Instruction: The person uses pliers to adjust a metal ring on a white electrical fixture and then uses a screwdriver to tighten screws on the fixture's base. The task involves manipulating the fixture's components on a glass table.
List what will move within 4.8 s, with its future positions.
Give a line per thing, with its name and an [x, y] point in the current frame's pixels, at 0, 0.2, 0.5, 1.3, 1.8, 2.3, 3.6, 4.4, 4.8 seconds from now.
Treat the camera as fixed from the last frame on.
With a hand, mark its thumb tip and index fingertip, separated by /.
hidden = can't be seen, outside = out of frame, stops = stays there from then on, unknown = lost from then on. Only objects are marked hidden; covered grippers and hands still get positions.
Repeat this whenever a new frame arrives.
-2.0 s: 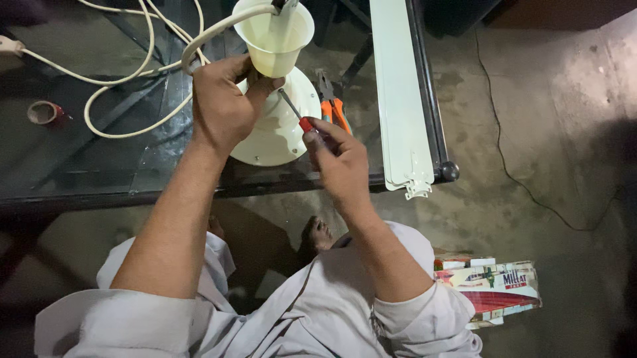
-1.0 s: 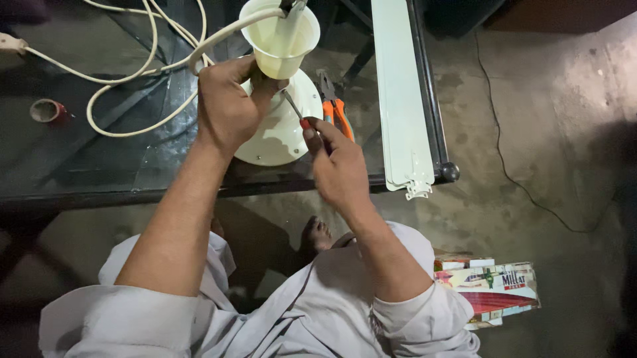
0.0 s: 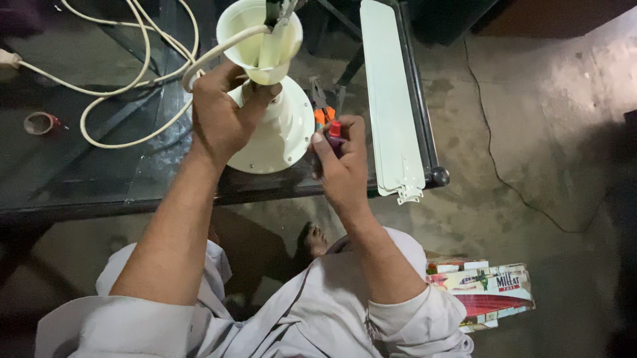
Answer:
red and purple screwdriver: [335, 128] [334, 100] [335, 47] [344, 12] outside outside hidden hidden hidden
white plastic canopy cup: [261, 42] [272, 47] [285, 19] outside outside outside outside outside outside
right hand: [315, 129]/[331, 119] [279, 122]/[324, 72] [264, 70]/[302, 23] [276, 31]/outside [266, 19]/outside [278, 12]/outside outside outside outside

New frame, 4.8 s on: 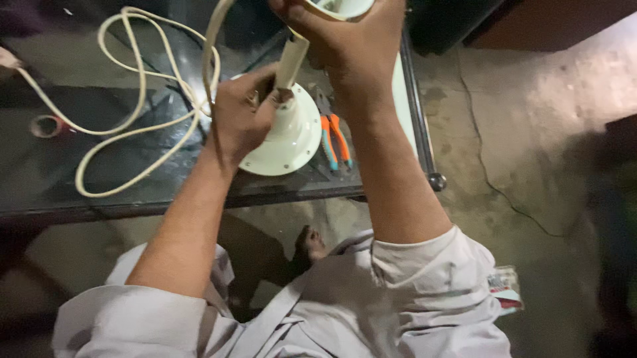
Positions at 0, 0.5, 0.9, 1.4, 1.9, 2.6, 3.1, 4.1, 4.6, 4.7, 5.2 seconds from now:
white ceiling fan motor with downrod: [283, 123] [287, 125] [280, 121] [278, 117] [270, 119] stops
red and purple screwdriver: hidden [361, 45] [340, 128] [338, 131] [329, 128] [325, 134] [326, 137] [325, 136] [350, 123] [354, 122] [352, 112]
white plastic canopy cup: [336, 8] [320, 16] [318, 13] [307, 20] [299, 19] [307, 14] [316, 14] [309, 15] [302, 13] stops
white power cord with plug: [139, 109] [139, 109] [139, 109] [139, 109] [139, 109] [139, 109] [147, 97] [114, 82] [125, 115] stops
left hand: [287, 87]/[296, 61] [291, 91]/[293, 63] [284, 101]/[266, 58] [290, 129]/[258, 70] [271, 167]/[244, 103] [170, 144]/[134, 122] [179, 120]/[168, 105] [168, 105]/[118, 69] [266, 163]/[204, 137] [265, 159]/[220, 140] [273, 159]/[247, 158]
right hand: [288, 11]/outside [295, 58]/[331, 24] [300, 133]/[321, 110] [320, 136]/[325, 133] [310, 141]/[320, 119] [308, 145]/[326, 128] [308, 148]/[327, 127] [308, 149]/[327, 128] [341, 136]/[346, 113] [346, 139]/[351, 109] [350, 124]/[362, 115]

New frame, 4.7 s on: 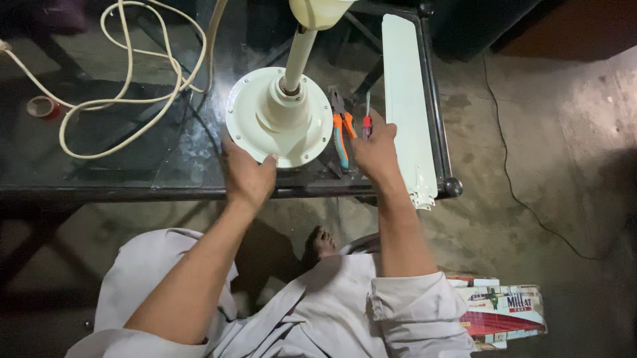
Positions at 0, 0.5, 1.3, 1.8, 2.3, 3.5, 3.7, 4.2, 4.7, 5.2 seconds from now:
red and purple screwdriver: [367, 122] [364, 110] [363, 110] [359, 108] [357, 107] [350, 105] stops
white plastic canopy cup: [320, 12] [322, 10] [326, 19] [330, 21] [330, 21] [339, 19] [341, 19] [333, 21] stops
left hand: [277, 154]/[235, 133] [285, 154]/[260, 151] [249, 140]/[230, 111] [263, 152]/[237, 136] [270, 155]/[245, 143] [272, 154]/[252, 137] [272, 156]/[251, 140] [270, 145]/[253, 142] [271, 155]/[255, 145] [271, 155]/[264, 146]
right hand: [358, 138]/[365, 109] [362, 121]/[374, 113] [359, 101]/[377, 102] [346, 99]/[368, 98] [341, 99]/[367, 94] [342, 102]/[362, 72] [344, 98]/[365, 71] [342, 99]/[363, 72] [340, 99]/[369, 63] [341, 101]/[359, 71]

